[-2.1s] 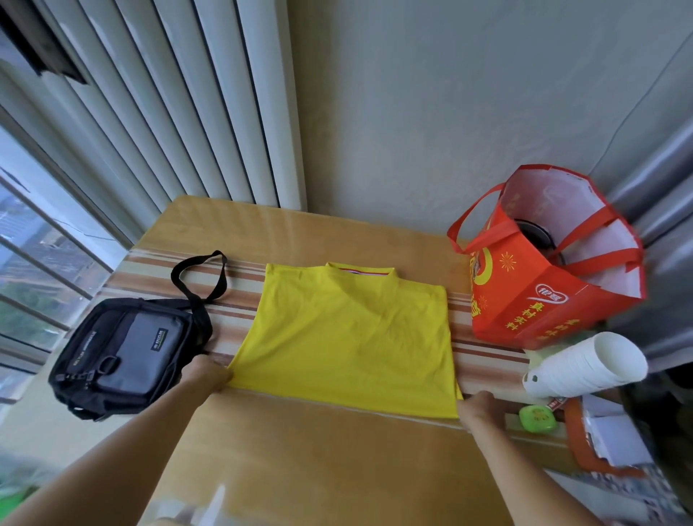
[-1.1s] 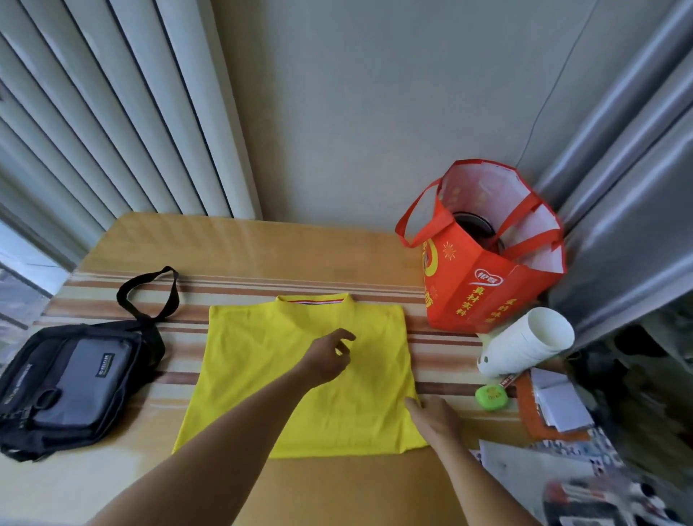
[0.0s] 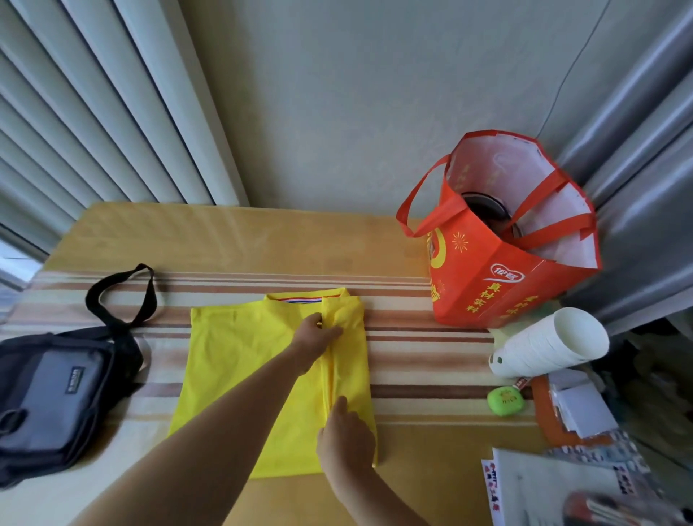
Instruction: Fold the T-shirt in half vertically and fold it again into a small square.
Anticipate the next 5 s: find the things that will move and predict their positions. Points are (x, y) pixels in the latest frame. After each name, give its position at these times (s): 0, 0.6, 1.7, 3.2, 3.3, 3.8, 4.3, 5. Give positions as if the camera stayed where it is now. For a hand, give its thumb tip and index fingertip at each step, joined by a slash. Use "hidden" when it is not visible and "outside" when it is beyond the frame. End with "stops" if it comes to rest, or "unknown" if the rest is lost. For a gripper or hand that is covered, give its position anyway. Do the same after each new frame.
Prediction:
yellow T-shirt: (271, 374) (268, 376) (264, 400) (298, 386) (302, 387) (306, 382) (299, 385) (297, 427)
left hand: (344, 327)/(329, 321) (343, 354)/(353, 331) (178, 436)/(165, 436) (238, 445)/(243, 421) (249, 443)/(250, 419) (261, 451)/(257, 432) (234, 465)/(221, 476) (214, 491)/(213, 490)
right hand: (335, 418)/(342, 400) (331, 407)/(346, 371) (217, 326)/(203, 313) (275, 312)/(261, 323) (278, 314)/(265, 325) (284, 371)/(265, 356) (362, 431)/(379, 431) (379, 466)/(381, 468)

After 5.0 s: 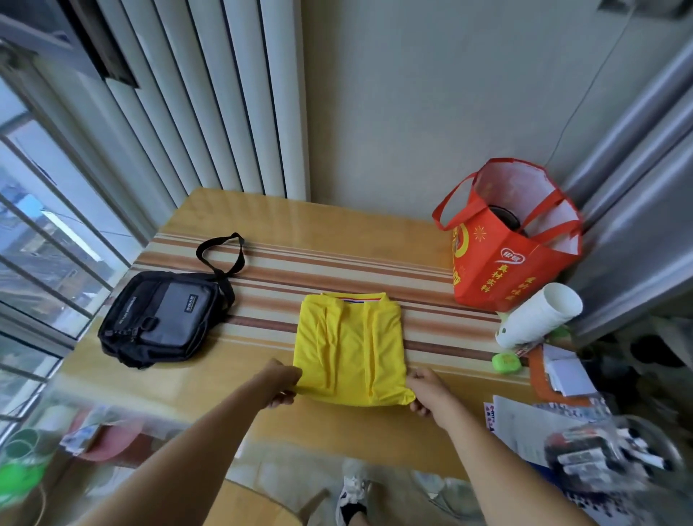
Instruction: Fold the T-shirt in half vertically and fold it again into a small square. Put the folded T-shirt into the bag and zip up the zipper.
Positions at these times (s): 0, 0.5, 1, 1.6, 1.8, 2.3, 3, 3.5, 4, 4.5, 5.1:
yellow T-shirt: (350, 349) (352, 318) (351, 314) (351, 321) (352, 323) (352, 328) (320, 314) (318, 329) (322, 329) (317, 323) (317, 318)
left hand: (291, 381)/(289, 383) (309, 299)/(311, 300) (300, 294)/(292, 302) (301, 342)/(290, 348) (302, 344)/(291, 350) (303, 343)/(293, 337) (323, 311)/(308, 315) (311, 315)/(303, 314) (306, 319)/(301, 322) (274, 334)/(286, 327) (200, 325)/(199, 316)
right hand: (407, 384)/(408, 386) (398, 305)/(399, 310) (396, 296)/(403, 308) (388, 342)/(401, 342) (388, 337)/(403, 344) (392, 338)/(399, 343) (308, 335)/(309, 340) (326, 323)/(320, 301) (319, 347)/(345, 351) (300, 345)/(312, 317) (248, 319)/(248, 315)

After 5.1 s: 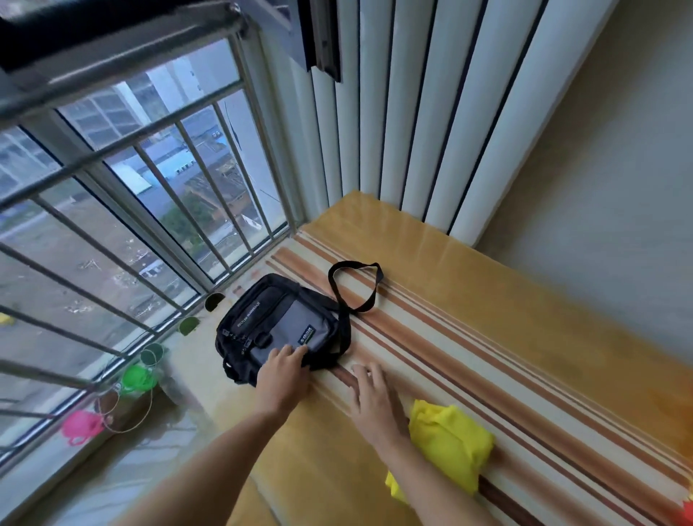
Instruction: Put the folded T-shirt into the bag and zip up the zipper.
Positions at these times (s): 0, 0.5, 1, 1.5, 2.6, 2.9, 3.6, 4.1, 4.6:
yellow T-shirt: (446, 447) (446, 447) (446, 447) (446, 447) (446, 447) (446, 447) (437, 467) (415, 449) (387, 469)
black and grey shoulder bag: (281, 328) (289, 335) (300, 346) (299, 365) (292, 376) (297, 377) (296, 387) stops
left hand: (303, 366)/(306, 352) (306, 344)/(310, 359) (260, 382)/(251, 376) (248, 372)/(243, 371) (325, 446)/(318, 387) (313, 376)/(320, 372) (435, 487)/(410, 471) (388, 473)/(417, 461) (351, 470)/(384, 473)
right hand: (355, 390)/(356, 381) (328, 347)/(324, 355) (353, 360)/(359, 357) (335, 367)/(340, 366) (338, 363)/(335, 344) (374, 373)/(379, 357) (451, 466)/(431, 451) (448, 436)/(450, 445) (383, 452)/(415, 427)

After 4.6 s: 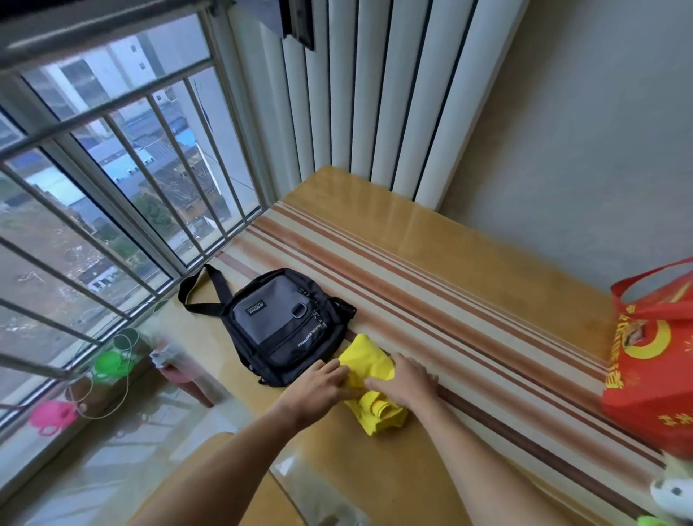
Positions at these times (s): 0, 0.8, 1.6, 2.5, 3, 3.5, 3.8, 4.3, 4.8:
yellow T-shirt: (370, 385) (310, 354) (310, 341) (323, 316) hidden hidden hidden hidden hidden
black and grey shoulder bag: (286, 325) (282, 311) (280, 307) (284, 310) (284, 312) (288, 318) (288, 318) (288, 323) (283, 325)
left hand: (339, 392)/(368, 391) (279, 330)/(287, 339) (290, 320)/(298, 308) (312, 329)/(310, 329) (318, 353)/(322, 315) (276, 347)/(297, 314) (261, 371)/(261, 362) (282, 391)/(291, 374) (252, 373)/(256, 376)
right hand: (366, 374)/(392, 357) (318, 360)/(333, 339) (316, 334)/(323, 320) (335, 321)/(331, 302) (333, 313)/(331, 296) (357, 337)/(353, 331) (306, 386)/(308, 385) (291, 388)/(294, 397) (337, 369)/(342, 377)

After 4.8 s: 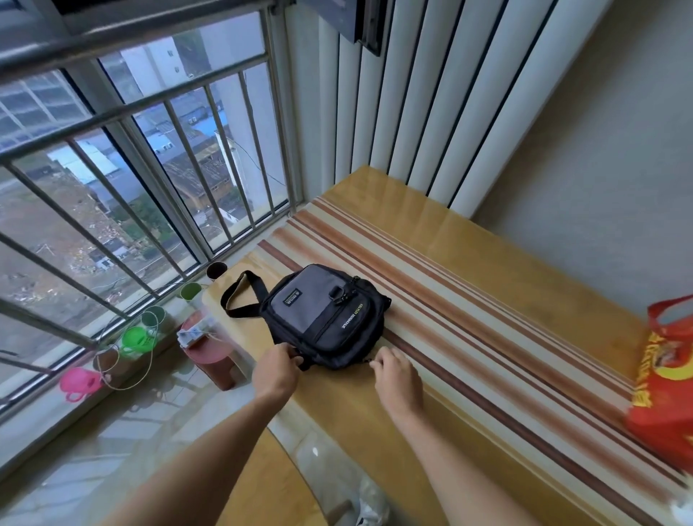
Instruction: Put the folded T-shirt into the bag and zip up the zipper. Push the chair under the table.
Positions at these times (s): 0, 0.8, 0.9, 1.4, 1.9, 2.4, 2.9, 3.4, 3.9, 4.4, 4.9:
wooden chair: (269, 488) (269, 488) (269, 488) (269, 488) (269, 488) (269, 488) (269, 488) (269, 488) (269, 488) outside outside
left hand: (294, 357)/(297, 360) (325, 372)/(332, 370) (322, 382)/(329, 371) (371, 346)/(360, 292) (369, 350)/(358, 293) (291, 433)/(294, 430) outside/(228, 525) outside outside outside outside/(61, 519)
right hand: (375, 361)/(380, 369) (403, 328)/(401, 334) (408, 319)/(405, 324) (395, 300)/(399, 309) (400, 302)/(402, 300) (415, 423)/(410, 429) outside outside outside outside outside

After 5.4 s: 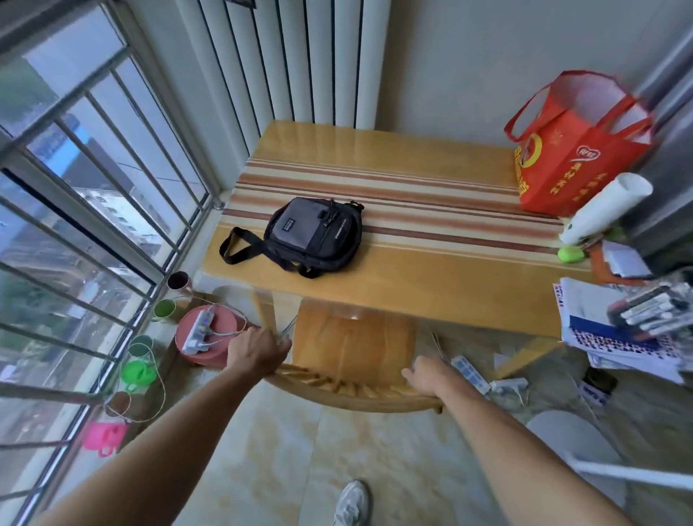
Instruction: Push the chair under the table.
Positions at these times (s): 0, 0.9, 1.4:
wooden chair: (352, 363) (354, 344) (353, 338)
left hand: (286, 334)/(268, 353) (299, 362)/(296, 349) (307, 333)/(305, 322)
right hand: (404, 370)/(418, 383) (381, 381)/(391, 368) (386, 349)/(397, 339)

